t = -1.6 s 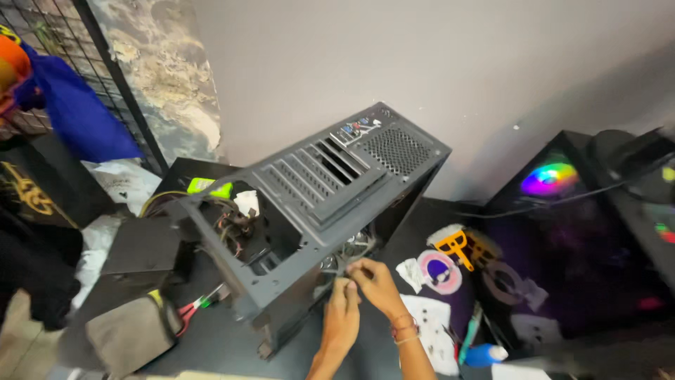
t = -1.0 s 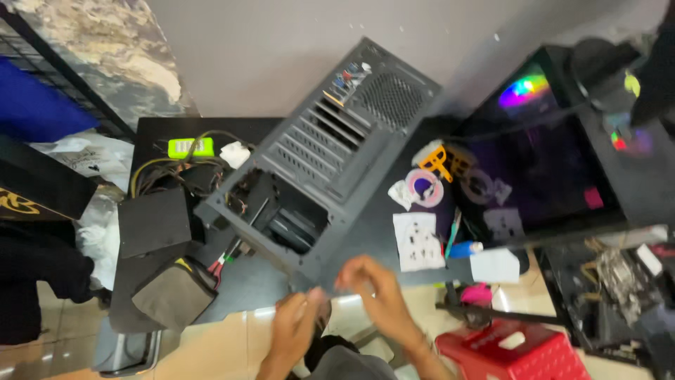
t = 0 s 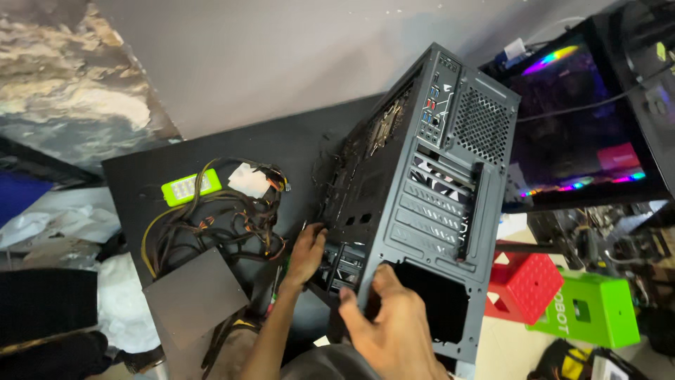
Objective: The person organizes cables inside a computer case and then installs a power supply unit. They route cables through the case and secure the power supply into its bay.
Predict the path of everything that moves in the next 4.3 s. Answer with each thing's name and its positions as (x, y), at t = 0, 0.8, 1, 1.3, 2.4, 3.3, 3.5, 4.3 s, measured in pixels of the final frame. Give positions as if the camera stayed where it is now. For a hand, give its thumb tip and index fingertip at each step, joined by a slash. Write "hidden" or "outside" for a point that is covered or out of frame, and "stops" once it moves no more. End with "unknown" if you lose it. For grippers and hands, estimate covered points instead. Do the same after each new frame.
black computer case: (417, 206) (425, 203) (415, 207) (409, 214) (393, 217) (389, 213) (399, 217) (391, 213)
left hand: (324, 238)/(325, 230) (336, 236)/(325, 241) (330, 247)/(316, 252) (329, 259)/(325, 271) (396, 261)/(365, 245) (423, 273)/(405, 245) (387, 257)/(370, 252) (291, 207)/(287, 200)
right hand: (346, 298)/(367, 302) (488, 333)/(499, 337) (535, 321)/(541, 323) (545, 304)/(545, 304) (475, 265)/(487, 267) (467, 246)/(481, 228) (460, 239)/(481, 210) (318, 199)/(319, 180)

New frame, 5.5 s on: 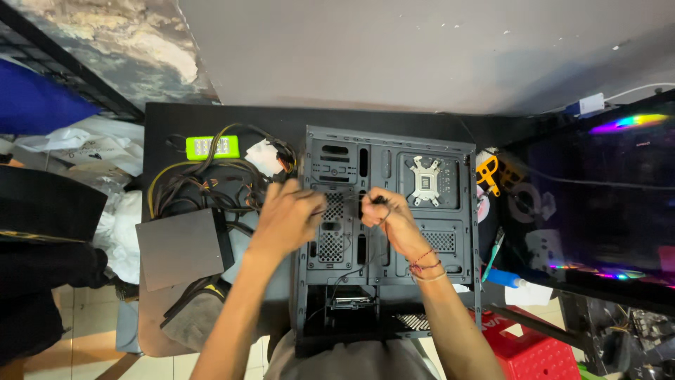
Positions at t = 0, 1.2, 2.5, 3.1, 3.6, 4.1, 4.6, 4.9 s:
thin black cable with connector: (371, 201) (361, 211) (360, 210) (366, 208) (361, 209) (369, 190) (440, 199) (427, 198)
left hand: (320, 222)/(321, 219) (359, 206)/(355, 189) (359, 215)/(359, 204) (359, 205)/(365, 198) (354, 207)/(355, 210) (357, 191)/(368, 183) (371, 221)/(329, 169) (380, 241)/(375, 230)
right hand: (364, 212)/(371, 218) (360, 228)/(361, 217) (358, 225)/(358, 219) (368, 226)/(359, 240) (364, 217)/(358, 236) (370, 201)/(366, 220) (441, 201)/(431, 204) (431, 198)/(421, 199)

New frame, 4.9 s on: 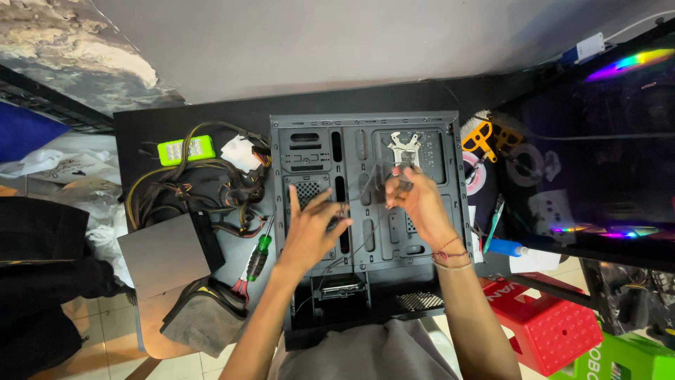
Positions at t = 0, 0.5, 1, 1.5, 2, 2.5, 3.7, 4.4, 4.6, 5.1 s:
thin black cable with connector: (404, 177) (373, 144) (366, 184) (334, 220) (331, 222) (353, 241) (345, 241) (324, 237) (321, 236) (326, 230)
left hand: (355, 229)/(350, 217) (343, 229)/(341, 227) (294, 189)/(304, 219) (314, 207)/(309, 225) (311, 212)/(300, 208) (296, 223)/(315, 240) (309, 213)/(311, 229) (317, 218)/(317, 233) (307, 221)/(322, 242) (321, 217)/(333, 226)
right hand: (407, 177)/(397, 179) (369, 151)/(364, 154) (356, 207)/(357, 189) (340, 249)/(325, 198) (323, 223)/(325, 245) (330, 223)/(344, 240) (351, 258)/(348, 243) (324, 247)/(320, 236) (328, 258)/(326, 239) (327, 251)/(330, 236)

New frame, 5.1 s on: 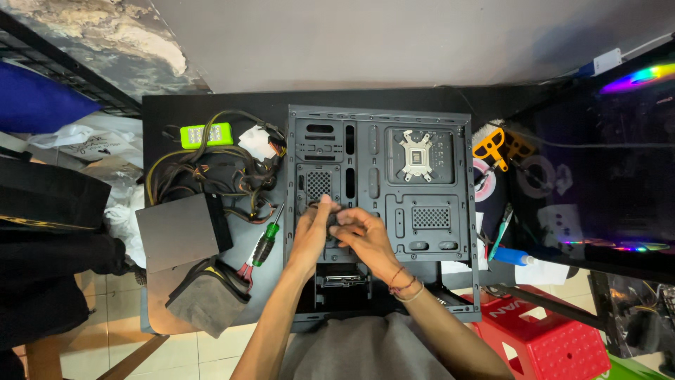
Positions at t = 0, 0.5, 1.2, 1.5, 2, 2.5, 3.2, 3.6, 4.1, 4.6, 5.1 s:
black power supply with cable bundle: (182, 231) (182, 231) (182, 231) (182, 231) (182, 231) (180, 232) (191, 234) (249, 247) (315, 278) (352, 303) (348, 307)
thin black cable with connector: (332, 220) (334, 222) (352, 210) (356, 210) (338, 204) stops
left hand: (329, 199)/(340, 212) (319, 219)/(312, 245) (346, 222)/(342, 237) (351, 231)/(357, 248) (237, 308)/(258, 314) (124, 256)/(116, 254) (122, 260)/(117, 236) (108, 279)/(132, 245) (184, 215)/(185, 209) (177, 225)/(234, 220) (157, 251)/(212, 239)
right hand: (332, 236)/(337, 223) (338, 231)/(347, 223) (370, 233)/(365, 229) (375, 247)/(369, 239) (290, 289)/(285, 283) (182, 247)/(202, 229) (166, 239)/(202, 204) (269, 269)/(279, 243) (351, 298)/(335, 282) (409, 294)/(433, 350) (386, 278)/(397, 295)

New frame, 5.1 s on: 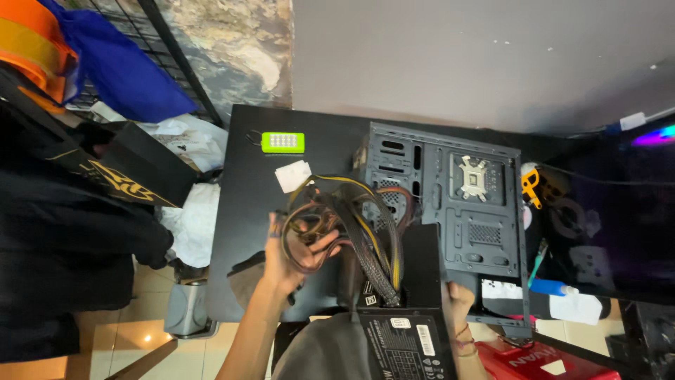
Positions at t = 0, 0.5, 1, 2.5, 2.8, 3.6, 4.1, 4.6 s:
black power supply with cable bundle: (406, 311) (465, 308) (454, 300) (449, 304) (459, 305) (478, 285) (489, 303) (498, 305)
left hand: (274, 221)/(311, 222) (369, 262)/(355, 263) (392, 285)/(366, 265) (472, 338)/(425, 312) (483, 352)/(439, 323) (493, 334)/(507, 274) (525, 347)/(516, 287) (522, 344)/(514, 287)
right hand: (442, 289)/(454, 305) (495, 281)/(490, 285) (494, 292)/(483, 287) (530, 328)/(499, 325) (538, 316)/(505, 311) (541, 277)/(522, 292) (555, 282)/(534, 297) (584, 297)/(542, 287)

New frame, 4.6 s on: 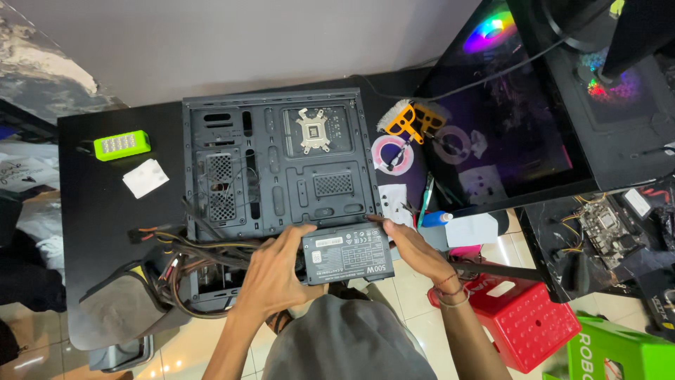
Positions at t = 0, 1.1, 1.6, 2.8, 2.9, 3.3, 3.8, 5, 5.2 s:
black power supply with cable bundle: (346, 253) (350, 242) (345, 243) (350, 243) (349, 243) (350, 242) (350, 241) stops
left hand: (327, 289)/(314, 233) (338, 280)/(324, 228) (339, 250)/(308, 263) (345, 252)/(322, 261) (345, 250)/(321, 263) (357, 236)/(324, 261) (351, 236)/(323, 258) (360, 227)/(329, 258) (357, 237)/(319, 254)
right hand: (386, 223)/(366, 223) (374, 272)/(368, 223) (369, 273)/(363, 225) (369, 253)/(381, 227) (369, 252)/(382, 230) (375, 251)/(378, 236) (378, 248)/(370, 234) (380, 260)/(374, 234) (381, 258)/(377, 233)

